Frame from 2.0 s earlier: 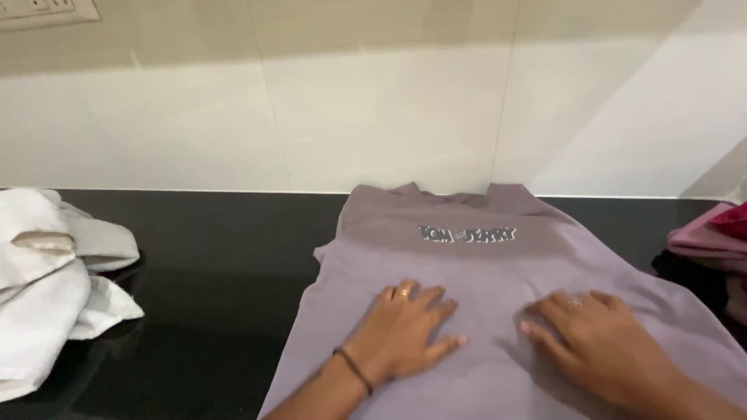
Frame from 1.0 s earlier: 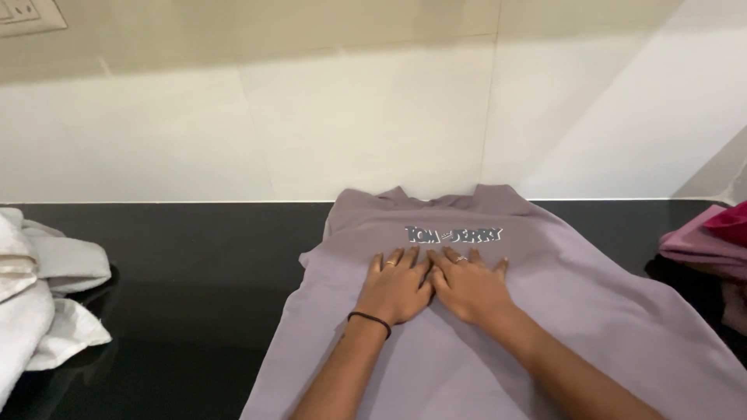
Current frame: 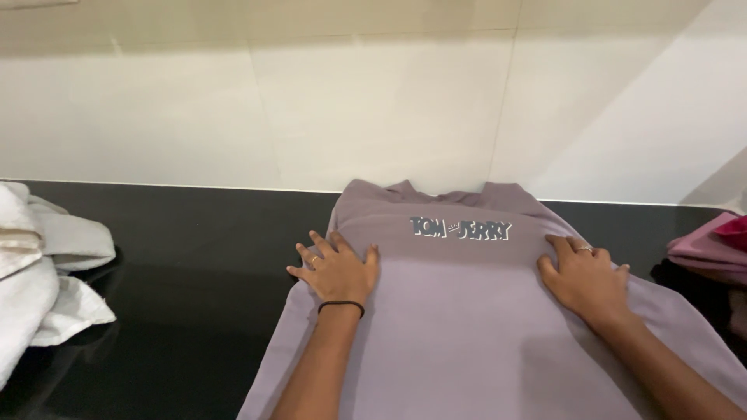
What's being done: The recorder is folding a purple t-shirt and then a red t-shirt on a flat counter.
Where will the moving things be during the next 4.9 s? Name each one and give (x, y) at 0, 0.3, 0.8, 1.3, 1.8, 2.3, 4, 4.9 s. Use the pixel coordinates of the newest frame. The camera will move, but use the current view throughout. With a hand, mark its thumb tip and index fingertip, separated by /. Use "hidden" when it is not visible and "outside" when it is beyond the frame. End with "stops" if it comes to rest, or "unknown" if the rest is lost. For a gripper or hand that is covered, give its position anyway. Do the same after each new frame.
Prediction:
purple Tom and Jerry t-shirt: (467, 317) (467, 319) (472, 322) (467, 319) (466, 314) (470, 321) (467, 340) (466, 324)
left hand: (371, 250)/(331, 233) (391, 261)/(369, 238) (475, 296)/(460, 270) (399, 270)/(383, 246) (397, 270)/(382, 250) (395, 274)/(382, 251) outside/(339, 399) (325, 282)/(300, 265)
right hand: (546, 261)/(556, 236) (543, 262)/(544, 238) (539, 264)/(543, 241) (518, 272)/(529, 247) (424, 319)/(421, 282) (548, 282)/(545, 257) outside (614, 314)/(637, 276)

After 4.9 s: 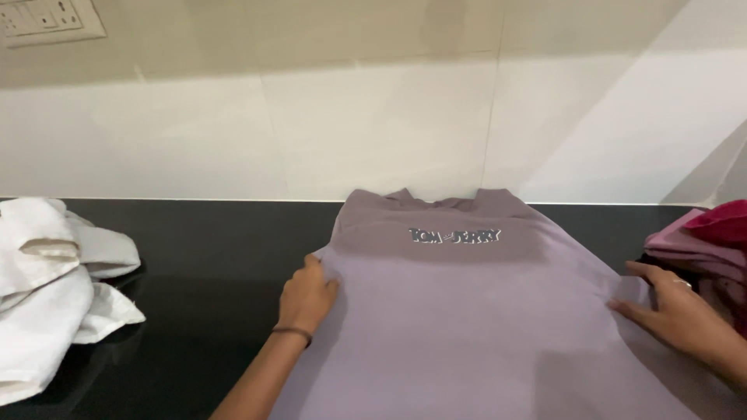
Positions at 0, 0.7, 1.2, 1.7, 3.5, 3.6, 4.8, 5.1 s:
purple Tom and Jerry t-shirt: (473, 321) (474, 330) (474, 331) (482, 314) (489, 285) (489, 290) (460, 313) (431, 310)
left hand: (337, 284)/(312, 268) outside/(232, 383) outside/(271, 407) (314, 309)/(300, 329) (292, 189)/(273, 191) (317, 198)/(293, 183) (404, 298)/(382, 273) (439, 344)/(401, 343)

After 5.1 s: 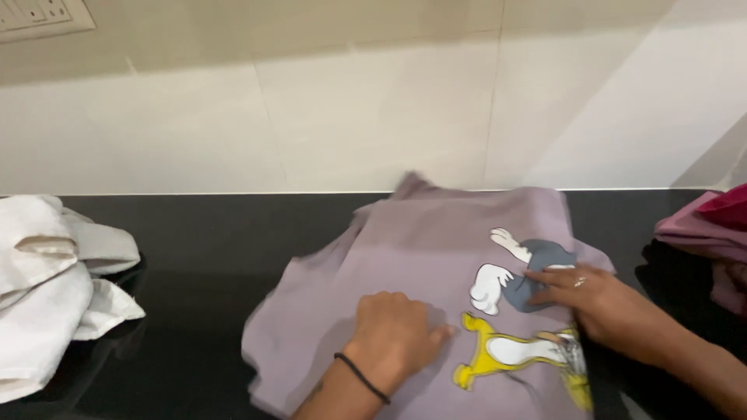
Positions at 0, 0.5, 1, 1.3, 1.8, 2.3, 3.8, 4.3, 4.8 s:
purple Tom and Jerry t-shirt: (438, 297) (456, 300) (454, 305) (466, 307) (470, 310) (473, 313) (464, 312) (492, 317) (490, 315)
left hand: (447, 329)/(408, 329) (368, 279)/(338, 278) (363, 281)/(345, 279) (367, 283)/(367, 295) (381, 278)/(372, 290) (370, 264)/(371, 280) (360, 376)/(324, 350) unknown
right hand: (568, 307)/(530, 302) (565, 282)/(591, 270) (565, 295)/(590, 301) (591, 281)/(597, 293) (572, 286)/(595, 278) (577, 262)/(582, 259) (654, 344)/(652, 308) (534, 400)/(547, 342) (543, 293)/(531, 256)

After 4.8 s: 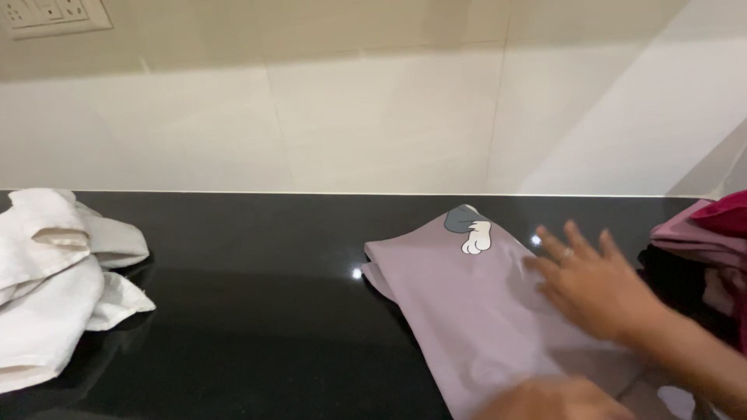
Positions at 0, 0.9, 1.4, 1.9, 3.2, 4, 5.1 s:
purple Tom and Jerry t-shirt: (496, 321) (490, 274) (489, 271) (501, 276) (513, 281) (500, 285) (484, 259)
right hand: (548, 298)/(535, 263) (554, 315)/(544, 285) (549, 333)/(530, 277) (473, 415)/(448, 374) (649, 254)/(631, 268) (594, 365)/(565, 334) (612, 277)/(595, 269)

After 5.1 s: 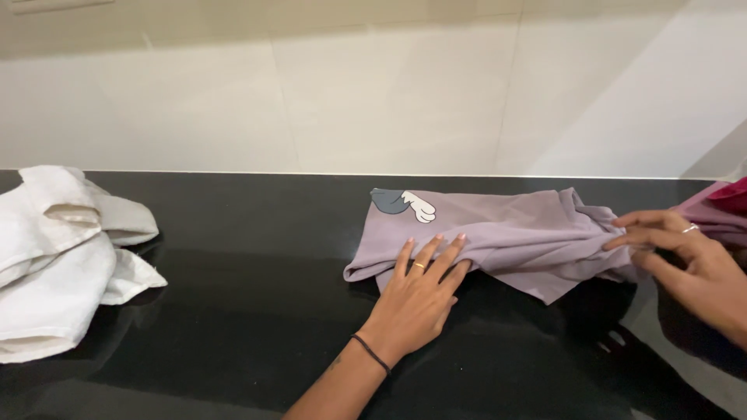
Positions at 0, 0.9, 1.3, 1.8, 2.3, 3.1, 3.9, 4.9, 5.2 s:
purple Tom and Jerry t-shirt: (496, 239) (496, 236) (500, 237) (521, 260) (524, 261) (530, 273) (531, 271) (535, 279) (530, 275)
left hand: (452, 301)/(465, 262) (453, 304)/(473, 266) (452, 305)/(471, 272) (450, 304)/(471, 285) (416, 293)/(440, 282) (445, 309)/(457, 276) (545, 419)/(539, 404) outside (537, 393)/(527, 352)
right hand: (630, 260)/(613, 251) (572, 290)/(560, 278) (559, 294)/(558, 280) (558, 330)/(557, 346) (574, 368)/(577, 363) (583, 320)/(581, 287) (623, 281)/(609, 264) (615, 283)/(619, 264) (566, 325)/(557, 276)

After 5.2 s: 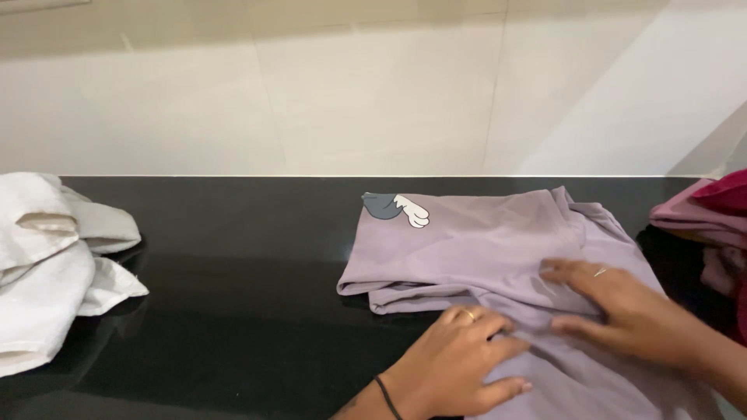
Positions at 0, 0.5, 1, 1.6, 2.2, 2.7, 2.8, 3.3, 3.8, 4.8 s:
purple Tom and Jerry t-shirt: (519, 274) (525, 275) (544, 283) (534, 276) (528, 275) (527, 278) (529, 287) (517, 280) (526, 282) (538, 286)
left hand: (527, 389)/(517, 349) (527, 361)/(526, 335) (540, 226)/(532, 215) (525, 206)/(519, 210) (440, 195)/(466, 186) (501, 194)/(531, 206) (501, 195)/(545, 227) (467, 254)/(451, 236) (471, 253)/(453, 240) (407, 312)/(430, 275)
right hand: (556, 322)/(546, 274) (596, 265)/(601, 257) (633, 277)/(619, 272) (595, 265)/(586, 252) (519, 249)/(541, 208) (555, 220)/(552, 215) (589, 202)/(569, 205) (535, 257)/(528, 252) (612, 284)/(615, 265) (600, 305)/(569, 271)

